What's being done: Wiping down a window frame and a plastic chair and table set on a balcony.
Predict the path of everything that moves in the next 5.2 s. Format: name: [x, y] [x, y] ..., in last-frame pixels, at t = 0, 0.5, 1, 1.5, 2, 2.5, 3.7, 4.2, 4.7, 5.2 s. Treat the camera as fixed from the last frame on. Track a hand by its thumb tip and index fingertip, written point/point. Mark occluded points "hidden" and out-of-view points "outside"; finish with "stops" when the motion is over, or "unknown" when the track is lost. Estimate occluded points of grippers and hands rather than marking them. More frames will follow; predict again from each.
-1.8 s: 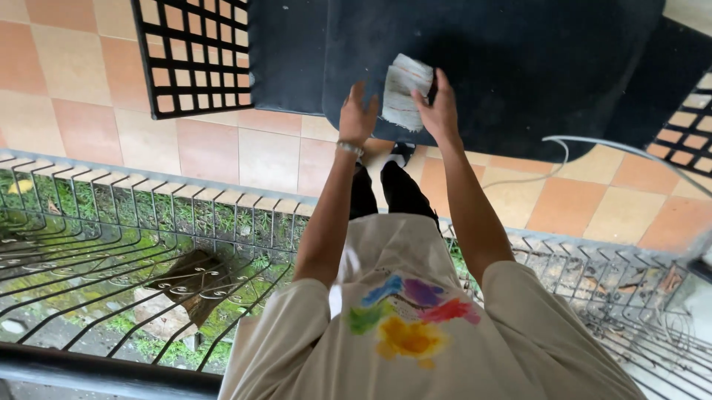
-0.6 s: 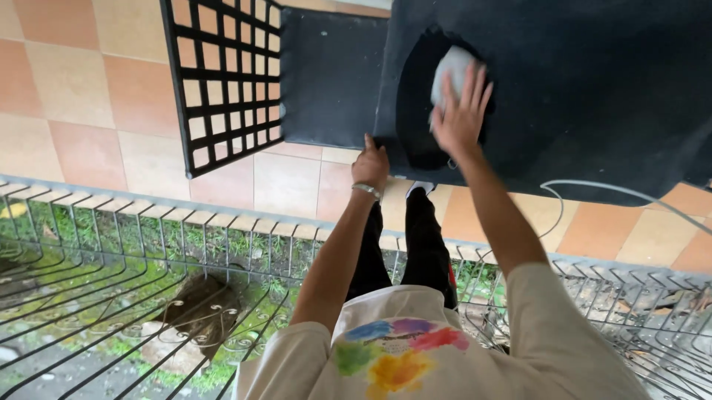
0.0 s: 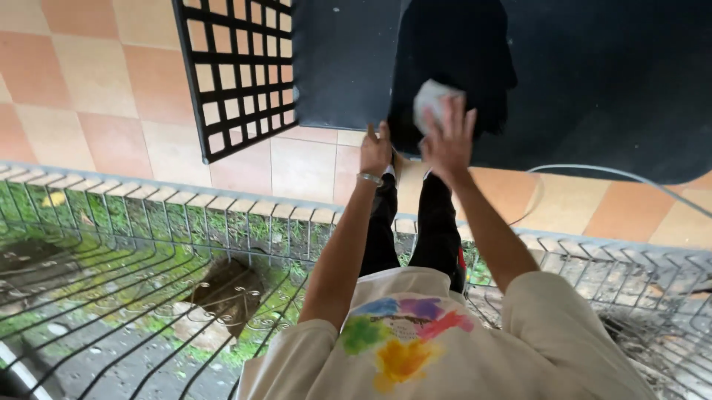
white cleaning cloth: [438, 108] [410, 112] [554, 76] [636, 132] [519, 124] [690, 138] [592, 142] outside outside outside
left hand: [386, 125]/[375, 124] [403, 115]/[400, 89] [408, 124]/[407, 97] [406, 128]/[404, 100] [411, 124]/[405, 101] [406, 128]/[408, 102] [539, 170]/[552, 137] [539, 174]/[550, 141] [533, 174]/[546, 141] [531, 174]/[544, 140]
right hand: [423, 135]/[422, 103] [402, 133]/[400, 104] [515, 88]/[544, 69] [599, 145]/[626, 125] [503, 150]/[518, 121] [646, 139]/[691, 124] [579, 159]/[605, 136] outside outside [687, 135]/outside

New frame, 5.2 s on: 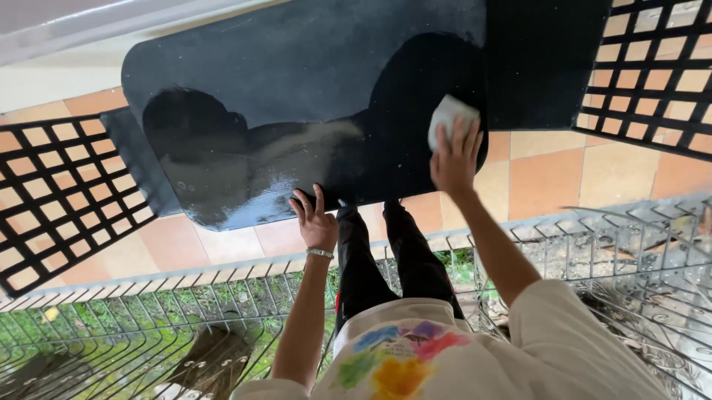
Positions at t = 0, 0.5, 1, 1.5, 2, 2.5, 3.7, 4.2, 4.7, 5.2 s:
white cleaning cloth: [453, 123] [363, 61] outside [430, 3] [386, 113] [316, 156] [287, 54] [207, 130] [145, 155] [273, 38]
left hand: [326, 219]/[318, 190] [326, 221]/[318, 190] [328, 220]/[320, 189] [327, 217]/[318, 190] [328, 217]/[317, 190] [319, 232]/[301, 201] [206, 214]/[173, 201] stops
right hand: [433, 150]/[436, 125] [367, 96]/[354, 61] [389, 38]/outside [403, 42]/[407, 9] [381, 147]/[374, 122] [318, 182]/[306, 159] [278, 87]/[287, 54] [217, 158]/[189, 135] [168, 181]/[135, 161] [278, 73]/[257, 35]

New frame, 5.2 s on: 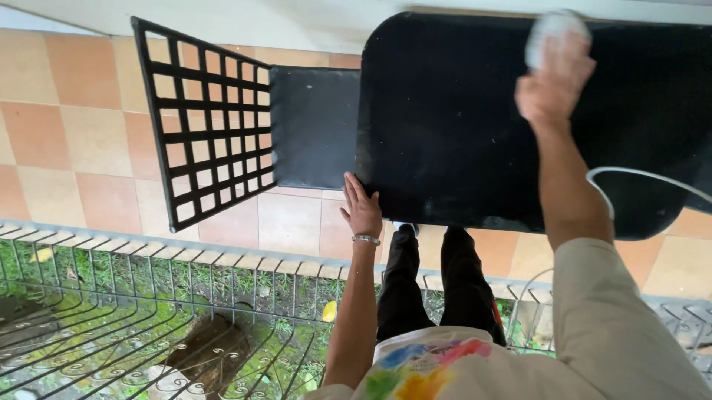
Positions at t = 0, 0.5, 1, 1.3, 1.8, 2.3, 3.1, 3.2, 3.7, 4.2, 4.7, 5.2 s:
white cleaning cloth: [557, 41] [426, 42] [489, 50] [526, 54] outside [703, 133] [694, 114] [640, 103] outside [678, 220] [661, 216] [561, 137]
left hand: [376, 194]/[350, 174] [378, 195]/[349, 174] [375, 196]/[351, 174] [372, 197]/[350, 174] [372, 197]/[347, 176] [478, 196]/[467, 164] [465, 204]/[473, 165] [465, 204]/[472, 166] [463, 202]/[472, 167] [462, 204]/[469, 168] [462, 204]/[471, 167] [489, 184]/[489, 153]
right hand: [530, 76]/[545, 34] [425, 82]/[417, 45] unknown

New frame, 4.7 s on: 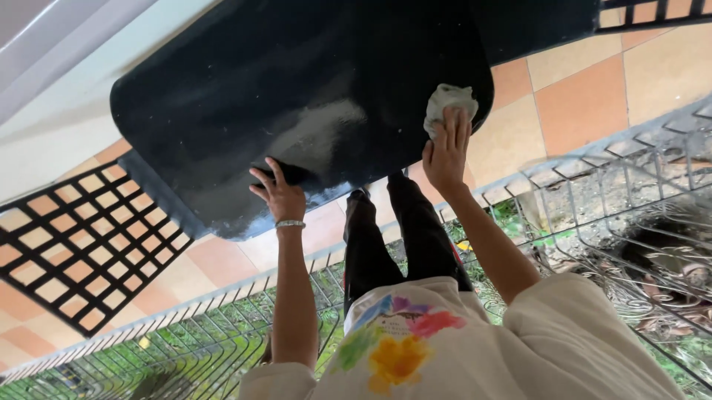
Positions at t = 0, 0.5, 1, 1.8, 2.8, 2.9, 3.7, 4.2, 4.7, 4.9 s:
white cleaning cloth: [451, 111] [305, 98] [209, 151] [181, 158] [128, 154] [151, 166] [161, 170] [234, 218] [179, 259] [160, 274]
left hand: [290, 192]/[270, 160] [287, 170]/[264, 145] [237, 145]/[213, 133] [206, 161]/[180, 146] [155, 156]/[128, 141] [176, 168]/[150, 153] [183, 165]/[158, 155] [252, 211]/[233, 203] [173, 267]/[165, 250] [108, 303]/[108, 279]
right hand: [433, 132]/[436, 121] [305, 129]/[295, 104] [340, 145]/[333, 115] [333, 150]/[337, 113] [255, 176]/[243, 144] [255, 175]/[244, 143] [265, 170]/[249, 141] [262, 172]/[245, 144] [167, 253]/[161, 233] [154, 274]/[151, 254]

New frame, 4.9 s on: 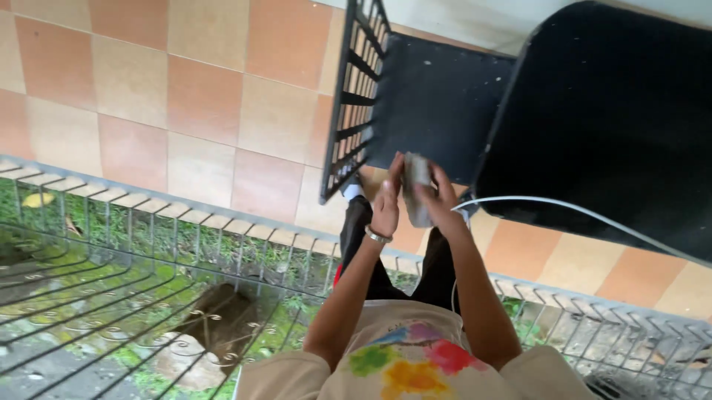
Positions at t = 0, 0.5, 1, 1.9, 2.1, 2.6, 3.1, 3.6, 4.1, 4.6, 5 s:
white cleaning cloth: [418, 189] [417, 138] [403, 59] [388, 114] [379, 143] [424, 131] [400, 133] [379, 131] [454, 158] [446, 169] [439, 181]
black chair with lattice back: [375, 100] [375, 100] [381, 99] [376, 99] [374, 104] [372, 107] [371, 107] [350, 105] stops
left hand: [392, 183]/[407, 157] [352, 149]/[327, 102] [346, 142]/[333, 103] [337, 136]/[326, 95] [335, 138]/[321, 98] [335, 160]/[331, 110] [331, 163]/[334, 112] [301, 166]/[303, 110] stops
right hand: [414, 185]/[425, 162] [412, 144]/[431, 125] [391, 76]/[402, 47] [371, 122]/[376, 103] [373, 152]/[376, 136] [409, 140]/[420, 118] [384, 143]/[393, 121] [365, 143]/[372, 120] [447, 157]/[468, 151] [432, 172]/[450, 158] [426, 182]/[448, 173]

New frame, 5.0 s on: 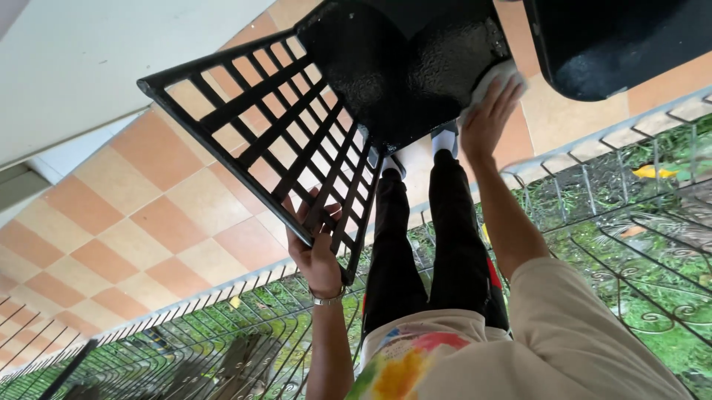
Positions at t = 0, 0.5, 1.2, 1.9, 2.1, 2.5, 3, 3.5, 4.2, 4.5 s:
white cleaning cloth: [494, 91] [390, 22] [337, 4] [347, 39] [398, 71] [320, 31] [361, 53] [367, 120] [398, 117] [413, 115]
black chair with lattice back: [334, 100] [332, 99] [327, 99] [327, 99] [322, 99] [325, 106] [315, 116] [330, 124] stops
left hand: [327, 238]/[285, 194] [331, 235]/[291, 195] [334, 238]/[293, 195] [333, 238]/[297, 197] [332, 231]/[299, 194] [337, 229]/[304, 193] [326, 227]/[305, 195] [384, 200]/[367, 179] unknown
right hand: [480, 103]/[498, 75] [396, 21]/[388, 12] [354, 37]/[321, 5] [364, 67]/[333, 39] [405, 93]/[382, 65] [344, 52]/[313, 18] [361, 72]/[344, 46] [391, 144]/[374, 112] [486, 115]/[471, 76] [452, 117]/[444, 81]

